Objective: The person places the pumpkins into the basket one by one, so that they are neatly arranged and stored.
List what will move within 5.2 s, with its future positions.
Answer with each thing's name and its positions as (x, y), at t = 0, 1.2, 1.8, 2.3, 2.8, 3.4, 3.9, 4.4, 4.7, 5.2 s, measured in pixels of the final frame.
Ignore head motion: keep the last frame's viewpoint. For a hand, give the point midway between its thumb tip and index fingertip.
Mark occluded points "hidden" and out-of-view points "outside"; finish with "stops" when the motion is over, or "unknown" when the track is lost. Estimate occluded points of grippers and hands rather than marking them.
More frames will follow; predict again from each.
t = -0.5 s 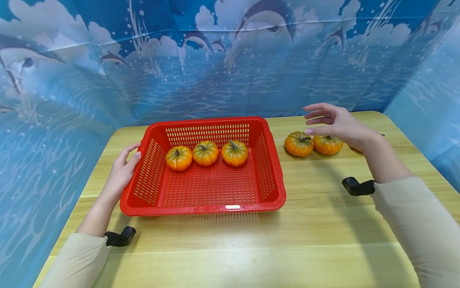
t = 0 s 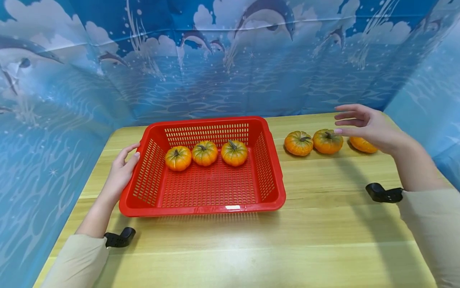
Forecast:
orange pumpkin with long stem: (364, 142) (364, 142) (364, 142) (364, 140) (363, 138) (364, 135) (363, 132) (353, 124) (344, 119) (314, 114)

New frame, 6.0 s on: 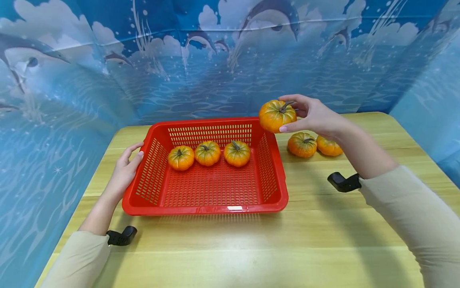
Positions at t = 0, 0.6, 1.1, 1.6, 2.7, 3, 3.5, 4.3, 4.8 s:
orange pumpkin with long stem: (277, 116) (250, 118) (231, 122) (217, 130) (193, 154) (188, 161) (185, 173) (181, 186) (172, 187)
right hand: (286, 113) (259, 115) (240, 118) (226, 126) (200, 150) (196, 159) (191, 170) (187, 184) (179, 186)

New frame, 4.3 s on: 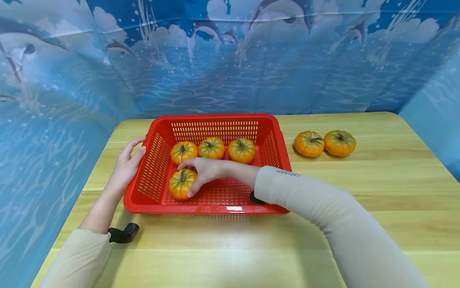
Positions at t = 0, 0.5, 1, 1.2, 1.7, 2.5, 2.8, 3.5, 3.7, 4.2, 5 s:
orange pumpkin with long stem: (184, 184) (174, 185) stops
right hand: (190, 182) (181, 184) (181, 184) (181, 183) (186, 179) (198, 164) (204, 158) (212, 139) (215, 132) (226, 122) (263, 111)

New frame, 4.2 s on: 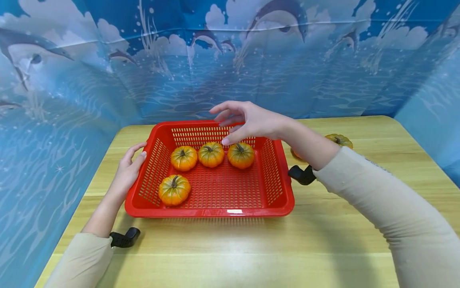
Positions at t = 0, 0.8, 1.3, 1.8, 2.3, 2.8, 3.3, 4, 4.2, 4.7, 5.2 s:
right hand: (224, 126) (260, 115) (289, 114) (313, 116) (334, 118) (357, 125) (360, 138) (351, 144) (348, 143) stops

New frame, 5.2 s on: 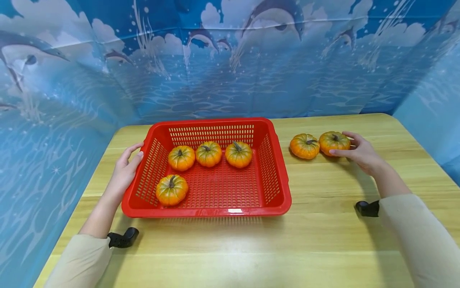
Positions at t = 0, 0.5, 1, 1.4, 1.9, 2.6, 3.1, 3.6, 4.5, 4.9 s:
orange pumpkin with greenish top: (334, 144) (334, 144) (337, 137) (334, 131) (318, 124) (288, 120) (262, 121) (242, 126) (222, 129) (210, 134)
right hand: (343, 140) (343, 141) (346, 133) (343, 128) (330, 122) (298, 117) (272, 118) (252, 122) (231, 124) (218, 130)

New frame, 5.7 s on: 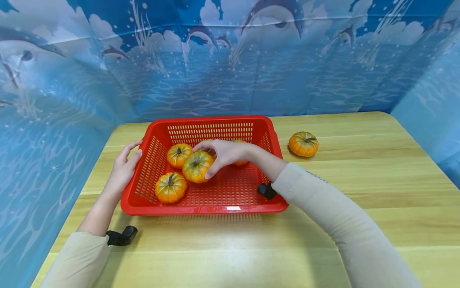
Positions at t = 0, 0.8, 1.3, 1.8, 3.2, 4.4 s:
orange pumpkin with greenish top: (199, 167) (203, 184) stops
right hand: (206, 164) (210, 179) (209, 178) (208, 170) (253, 122) (307, 119)

